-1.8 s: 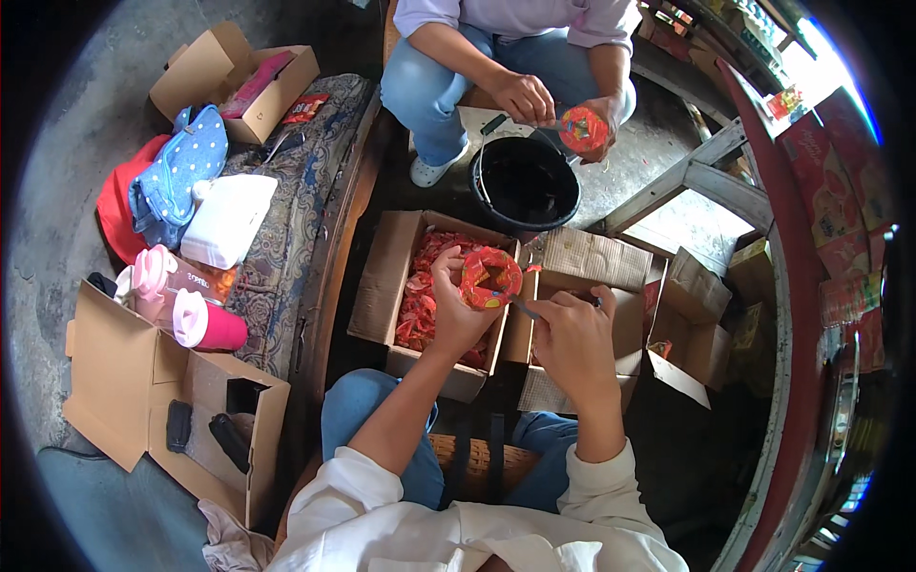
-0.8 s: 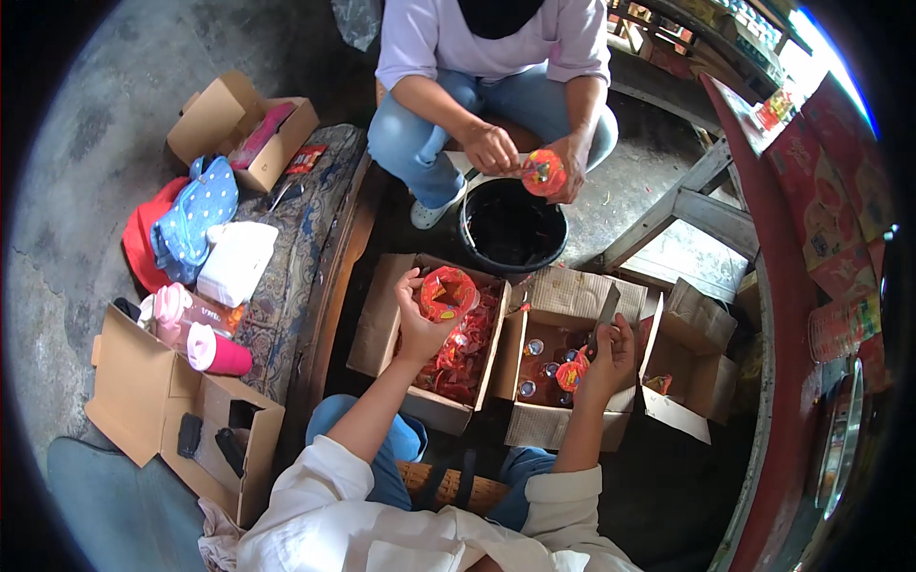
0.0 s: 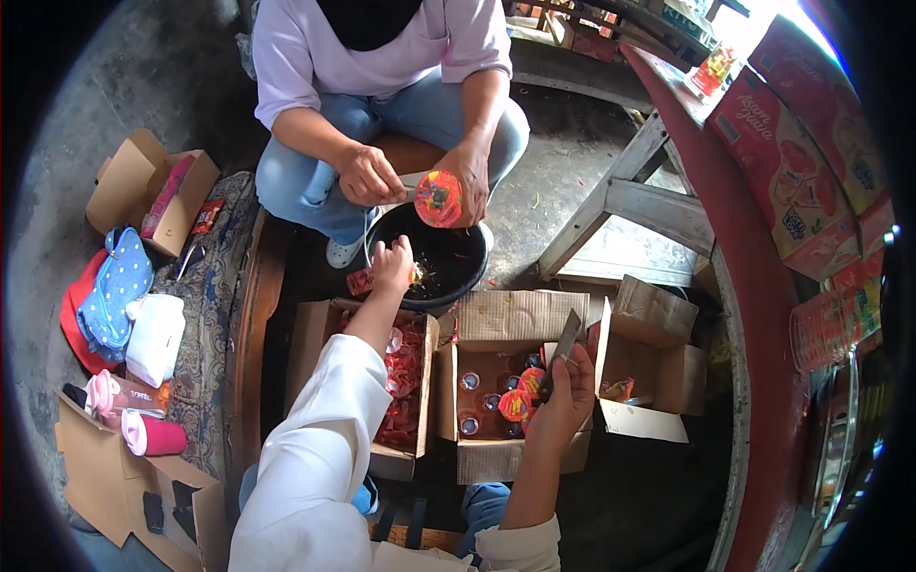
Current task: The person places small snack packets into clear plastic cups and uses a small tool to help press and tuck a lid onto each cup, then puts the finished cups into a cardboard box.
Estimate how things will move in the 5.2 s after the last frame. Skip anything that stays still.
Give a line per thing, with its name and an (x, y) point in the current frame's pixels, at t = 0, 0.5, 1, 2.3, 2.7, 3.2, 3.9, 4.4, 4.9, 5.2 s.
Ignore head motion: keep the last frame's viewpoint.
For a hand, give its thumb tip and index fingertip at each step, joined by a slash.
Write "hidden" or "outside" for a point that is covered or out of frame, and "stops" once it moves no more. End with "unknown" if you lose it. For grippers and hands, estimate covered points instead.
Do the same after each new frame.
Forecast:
clear plastic cup with red film lid: (384, 277) (383, 269) (382, 270) (404, 283) (408, 297) (313, 390) (328, 392) (331, 391) stops
small knife: (561, 353) (567, 350) (568, 350) (575, 352) (561, 351) (430, 358) (383, 402) (373, 399) (362, 401) (365, 401)
left hand: (401, 259)/(401, 247) (404, 258)/(403, 255) (400, 254)/(399, 249) (413, 287)/(403, 271) (401, 284)/(386, 272) (331, 413)/(301, 376) (359, 420)/(324, 374) (366, 416)/(322, 377) (365, 412)/(320, 377) (366, 414)/(344, 380)
right hand: (559, 359)/(576, 344) (563, 360)/(580, 345) (564, 362)/(581, 347) (571, 364)/(588, 348) (544, 356)/(564, 339) (428, 379)/(442, 353) (389, 417)/(391, 411) (374, 414)/(375, 402) stops

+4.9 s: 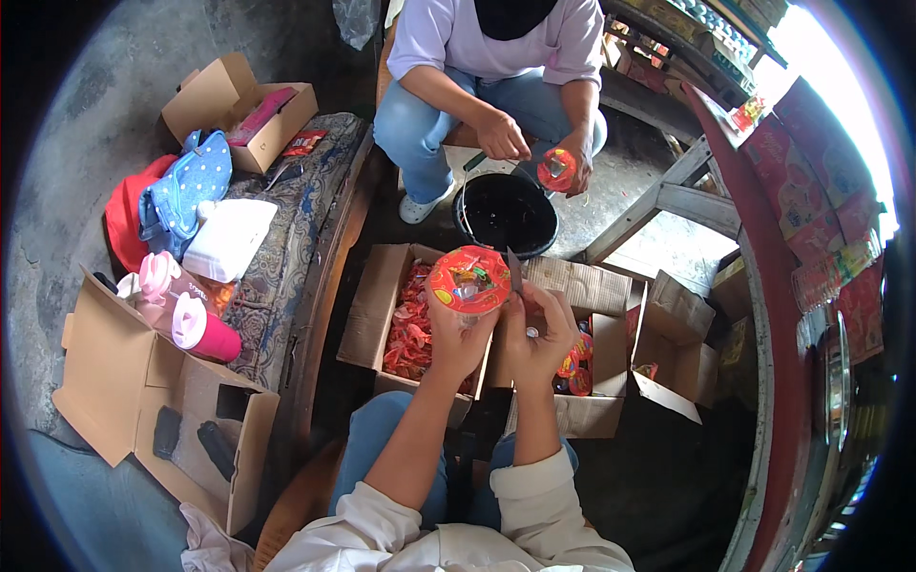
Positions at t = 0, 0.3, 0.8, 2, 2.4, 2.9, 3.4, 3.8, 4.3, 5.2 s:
clear plastic cup with red film lid: (469, 280) (470, 279) (469, 284) (480, 288) (484, 291) (480, 297) (478, 302) (477, 297) (470, 291) (483, 298)
left hand: (498, 304)/(463, 267) (495, 308)/(481, 276) (495, 311)/(478, 276) (494, 318)/(483, 283) (500, 324)/(489, 283) (494, 332)/(486, 294) (499, 334)/(495, 301) (493, 326)/(490, 295) (484, 320)/(475, 284) (498, 329)/(498, 299)

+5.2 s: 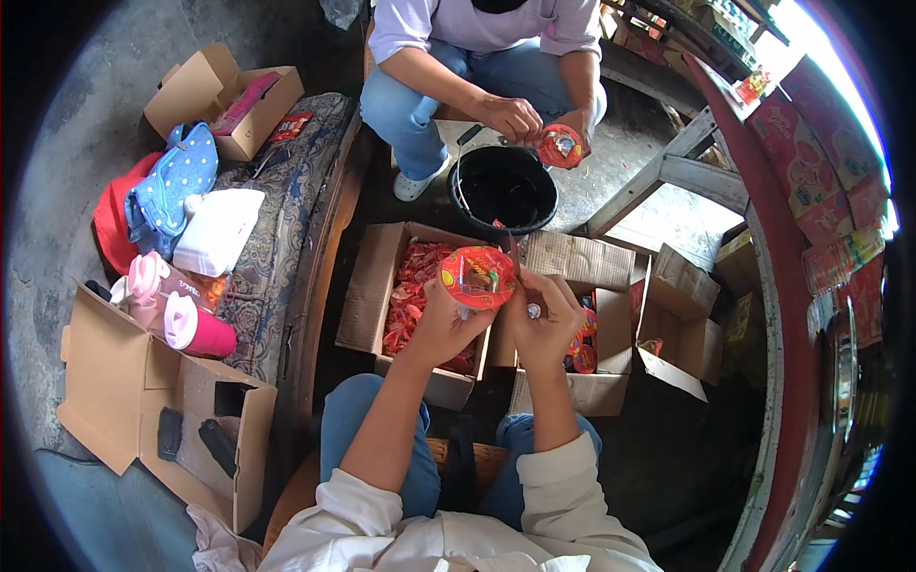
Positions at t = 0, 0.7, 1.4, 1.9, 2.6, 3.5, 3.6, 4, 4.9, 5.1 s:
clear plastic cup with red film lid: (478, 279) (477, 286) (467, 268) (468, 269) (471, 270) (467, 274) (467, 275) (472, 275) (458, 262) (460, 262)
small knife: (515, 265) (511, 264) (507, 266) (506, 267) (508, 268) (500, 274) (500, 275) (516, 267) (499, 272) (503, 270)
left hand: (495, 311)/(494, 279) (496, 317)/(475, 266) (488, 295)/(462, 250) (485, 301)/(463, 254) (491, 303)/(475, 259) (484, 304)/(470, 252) (485, 306)/(471, 253) (484, 307)/(477, 263) (475, 292)/(462, 257) (476, 293)/(463, 257)
right hand: (519, 284)/(520, 265) (516, 285)/(520, 266) (510, 286)/(515, 270) (514, 285)/(516, 272) (513, 289)/(514, 274) (516, 294)/(512, 279) (515, 295)/(511, 278) (516, 283)/(521, 269) (498, 290)/(504, 277) (501, 289)/(507, 276)

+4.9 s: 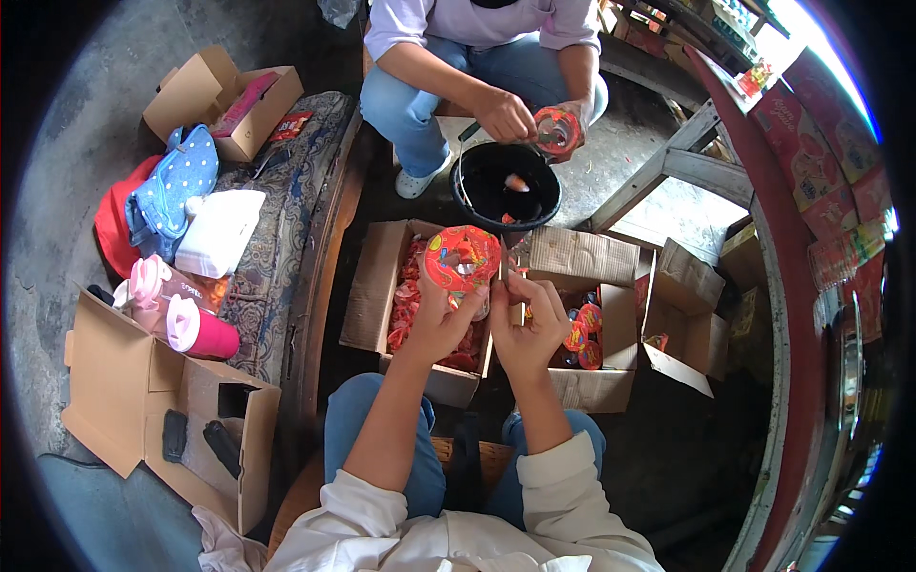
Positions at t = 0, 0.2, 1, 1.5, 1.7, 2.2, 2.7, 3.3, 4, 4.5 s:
clear plastic cup with red film lid: (462, 259) (464, 259) (475, 263) (474, 262) (471, 262) (477, 267) (483, 271) (480, 270) (481, 272) (471, 264)
small knife: (504, 269) (507, 266) (515, 263) (516, 262) (512, 266) (517, 262) (521, 262) (521, 262) (520, 263) (513, 264)
left hand: (480, 289)/(466, 254) (481, 290)/(467, 253) (488, 292)/(471, 249) (485, 291)/(467, 252) (485, 291)/(469, 252) (489, 298)/(472, 254) (494, 302)/(479, 260) (493, 303)/(478, 256) (491, 305)/(478, 256) (478, 294)/(468, 253)
right hand: (503, 287)/(509, 274) (506, 286)/(512, 272) (509, 281)/(516, 268) (513, 281)/(518, 271) (512, 284)/(517, 273) (518, 279)/(522, 269) (524, 278)/(527, 265) (524, 277)/(528, 266) (523, 280)/(525, 266) (518, 283)/(520, 271)

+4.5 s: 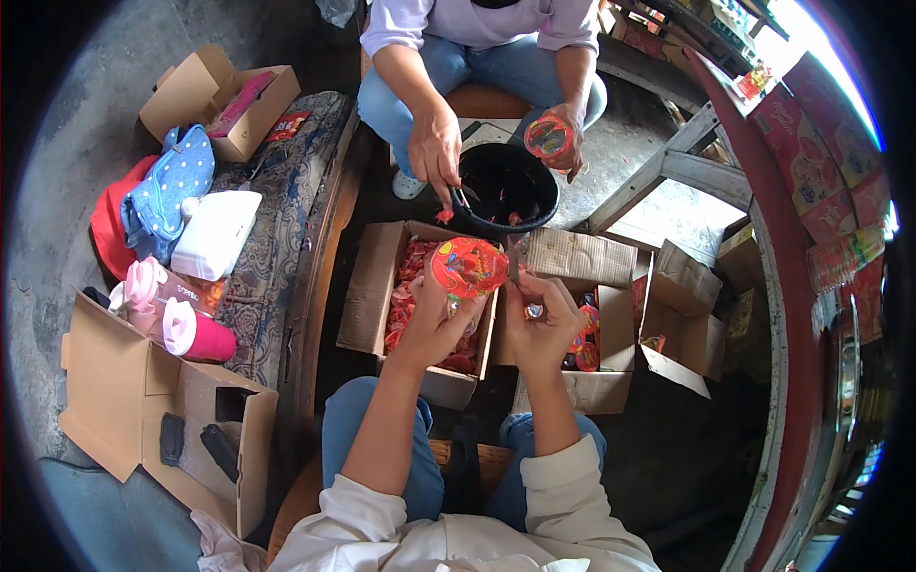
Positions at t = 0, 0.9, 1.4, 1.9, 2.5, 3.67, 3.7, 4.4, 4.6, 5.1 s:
left hand: (477, 297)/(467, 256) (478, 292)/(462, 256) (489, 301)/(472, 258) (487, 300)/(475, 263) (490, 307)/(477, 264) (486, 301)/(475, 262) (487, 301)/(475, 262) (493, 310)/(477, 263) (495, 314)/(480, 265) (490, 291)/(476, 253)

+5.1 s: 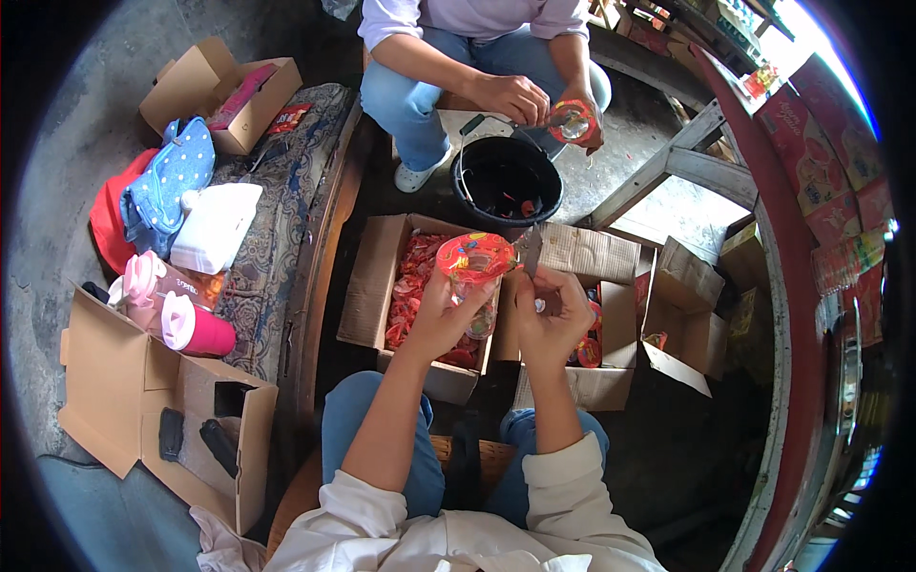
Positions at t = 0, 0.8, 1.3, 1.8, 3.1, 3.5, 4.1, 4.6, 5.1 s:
small knife: (530, 260) (522, 262) (518, 257) (506, 267) (526, 254) (512, 260) (524, 257) (517, 265) (503, 266)
left hand: (492, 285)/(479, 247) (495, 297)/(485, 255) (495, 302)/(489, 264) (485, 282)/(478, 252) (493, 291)/(479, 255) (485, 284)/(474, 249) (495, 302)/(488, 267) (479, 283)/(472, 251) (478, 281)/(466, 244)
right hand: (524, 279)/(530, 268) (522, 282)/(525, 267) (516, 278)/(523, 259) (507, 285)/(513, 274) (521, 272)/(527, 259) (511, 280)/(517, 269) (522, 276)/(526, 262) (516, 282)/(522, 270) (504, 286)/(509, 275)

